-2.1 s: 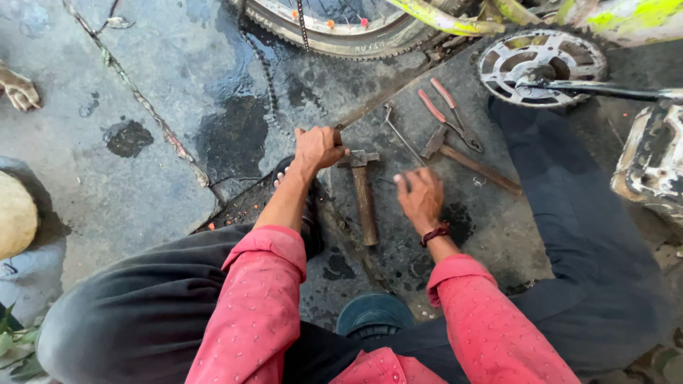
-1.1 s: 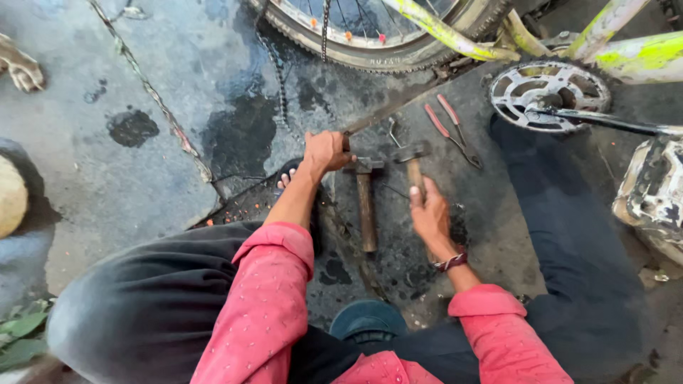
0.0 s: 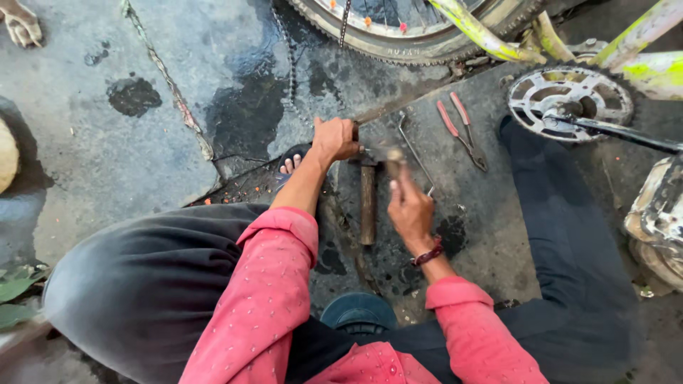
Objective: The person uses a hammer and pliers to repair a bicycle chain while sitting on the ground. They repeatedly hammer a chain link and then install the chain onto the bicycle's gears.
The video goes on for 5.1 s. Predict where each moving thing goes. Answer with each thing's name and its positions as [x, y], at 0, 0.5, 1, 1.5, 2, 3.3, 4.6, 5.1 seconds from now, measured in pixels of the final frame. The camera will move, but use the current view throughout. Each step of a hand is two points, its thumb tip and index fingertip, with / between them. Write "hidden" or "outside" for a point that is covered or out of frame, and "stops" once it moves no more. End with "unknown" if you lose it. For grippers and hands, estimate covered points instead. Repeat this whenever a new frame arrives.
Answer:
hammer with dark head and slim wooden handle: [398, 176] [389, 180] [459, 170] [467, 193] stops
small thin metal punch: [405, 189] [405, 189] [405, 189] [405, 184] [405, 179] [390, 156] hidden [389, 160]
left hand: [358, 150]/[351, 141] [361, 150]/[353, 139] [362, 151]/[356, 144] [365, 156]/[359, 150] [366, 154]/[359, 150] [366, 151]/[361, 146] [375, 166]/[383, 150] [378, 165]/[379, 162]
right hand: [391, 183]/[399, 161] [391, 184]/[399, 162] [452, 187]/[459, 166] [410, 199]/[409, 192] [405, 192]/[399, 184] [388, 157]/[386, 154] [388, 153]/[388, 145] [423, 163]/[452, 144]

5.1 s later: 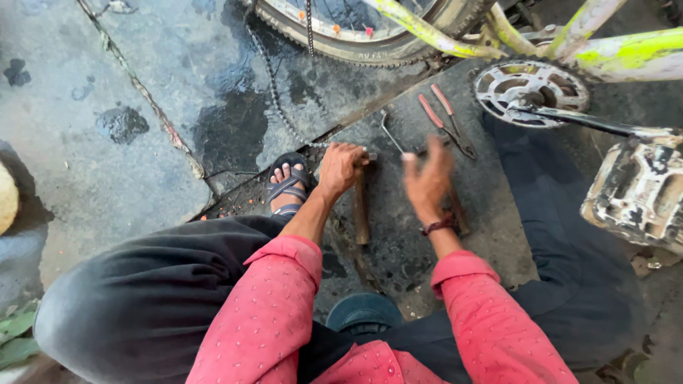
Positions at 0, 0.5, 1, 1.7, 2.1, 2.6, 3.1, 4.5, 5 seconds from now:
hammer with dark head and slim wooden handle: [450, 190] [425, 168] [389, 169] [388, 166] [388, 170] [394, 166] [396, 170] [395, 174] [403, 176]
right hand: [405, 156]/[431, 135] [426, 177]/[425, 182] [405, 189]/[403, 160] [405, 187]/[405, 158] [406, 192]/[405, 165] [406, 189]/[405, 163] [408, 193]/[406, 167] [407, 194]/[405, 169] [413, 193]/[418, 170]

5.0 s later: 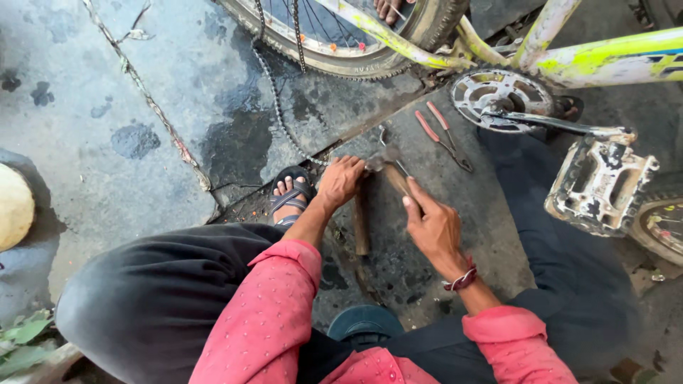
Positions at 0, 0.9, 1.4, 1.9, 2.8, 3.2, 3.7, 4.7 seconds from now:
hammer with dark head and slim wooden handle: [396, 180] [455, 226] stops
pliers with pink-red handles: [443, 137] [443, 137] [443, 137] [443, 137] [443, 137] [454, 145] [383, 232] [394, 194]
bicycle chain: [280, 115] [303, 112] [310, 116] [289, 122] [298, 106] [296, 94] [289, 102] [289, 115]
left hand: [358, 180]/[362, 169] [380, 203]/[391, 190] [388, 201]/[387, 197] [385, 201]/[383, 197] [379, 163]/[376, 164] [380, 173]/[377, 168] [378, 161]/[376, 152] [384, 174]/[384, 165]
right hand: [407, 197]/[411, 176] [399, 201]/[400, 191] [404, 194]/[405, 193] [421, 193]/[428, 197] [453, 161]/[463, 156] [455, 171]/[467, 169] [391, 202]/[392, 194] [398, 218]/[400, 193]

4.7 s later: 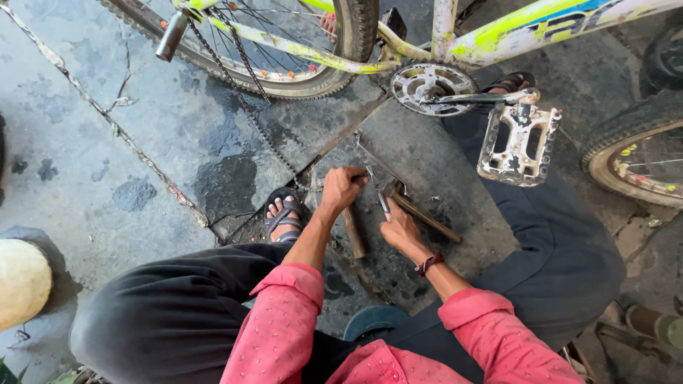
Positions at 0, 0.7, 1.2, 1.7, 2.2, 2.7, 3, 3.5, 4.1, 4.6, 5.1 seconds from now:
pliers with pink-red handles: [381, 197] [383, 194] [383, 196] [381, 194] [380, 200] [347, 195] [406, 194] [425, 200] [446, 191] stops
bicycle chain: [269, 144] [266, 138] [268, 140] [267, 137] [266, 139] [266, 137] [273, 136] [272, 139] [266, 130] [277, 132] [287, 135]
left hand: [365, 180]/[364, 172] [367, 177]/[364, 171] [366, 178]/[366, 172] [366, 177]/[365, 171] [364, 177]/[363, 172] [361, 173]/[358, 169] [356, 166]/[358, 162] [335, 165]/[338, 163] [346, 167]/[345, 164] [350, 140]/[346, 132] [274, 59]/[268, 60]
right hand: [388, 219]/[386, 195] [383, 216]/[388, 198] [380, 218]/[384, 196] [381, 215]/[383, 196] [374, 224]/[379, 210] [350, 237]/[345, 218] [396, 205]/[399, 198] [415, 207]/[418, 206] [415, 193]/[438, 175] [374, 175]/[372, 170] [372, 167]/[373, 161]

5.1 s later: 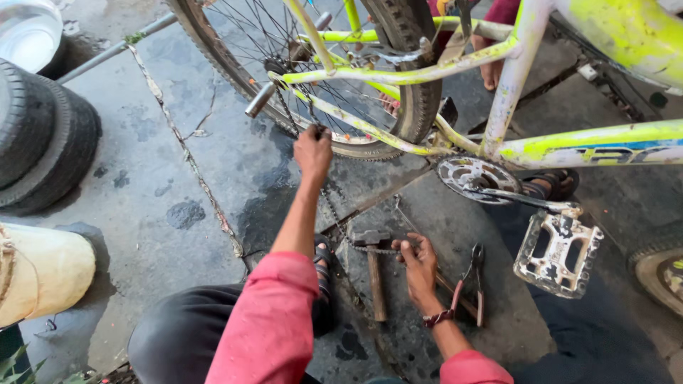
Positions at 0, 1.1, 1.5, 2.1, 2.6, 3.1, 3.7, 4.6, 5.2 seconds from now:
bicycle chain: [327, 197] [361, 125] [310, 164] [328, 91] [403, 192] [388, 175] [386, 175] [386, 185] [381, 190]
left hand: [328, 128]/[323, 127] [336, 103]/[340, 108] [260, 92]/[259, 86] outside [381, 166]/[378, 148] [435, 239]/[437, 221] [429, 282]/[421, 254] [428, 246]/[422, 237] [431, 268]/[422, 250]
right hand: [404, 243]/[406, 235] [406, 125]/[398, 136] [409, 125]/[402, 139] [444, 143]/[440, 152] [469, 242]/[463, 250] [453, 251]/[447, 254] [443, 247]/[436, 251] [427, 244]/[422, 240] [438, 241]/[446, 230]

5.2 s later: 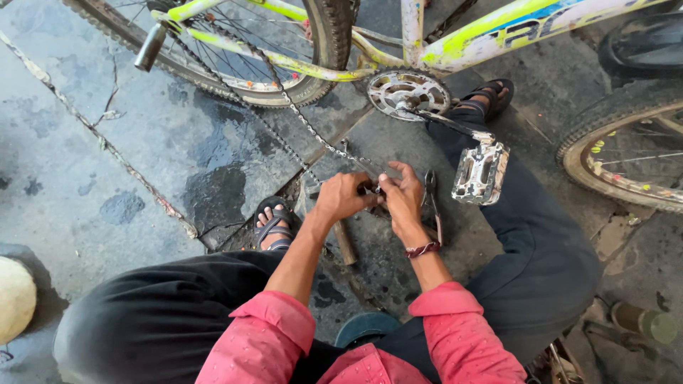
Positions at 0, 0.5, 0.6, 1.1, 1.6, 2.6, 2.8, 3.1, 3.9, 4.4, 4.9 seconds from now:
bicycle chain: [316, 135] [311, 137] [312, 133] [314, 135] [320, 130] [337, 102] [344, 104] [348, 109] stops
left hand: [378, 200]/[368, 186] [371, 203]/[364, 195] [370, 204]/[363, 195] [361, 199]/[363, 193] [335, 180]/[329, 180] [340, 153]/[339, 142] [352, 159]/[353, 149] [357, 162]/[359, 156] [362, 165]/[363, 158] stops
right hand: [381, 174]/[388, 162] [388, 198]/[366, 172] [391, 199]/[370, 175] [376, 205]/[377, 198] [357, 216]/[372, 219] [365, 163]/[367, 156] [364, 156]/[366, 152] [365, 160]/[364, 153] [380, 166]/[371, 155] [387, 170]/[379, 162] [385, 175]/[381, 168]

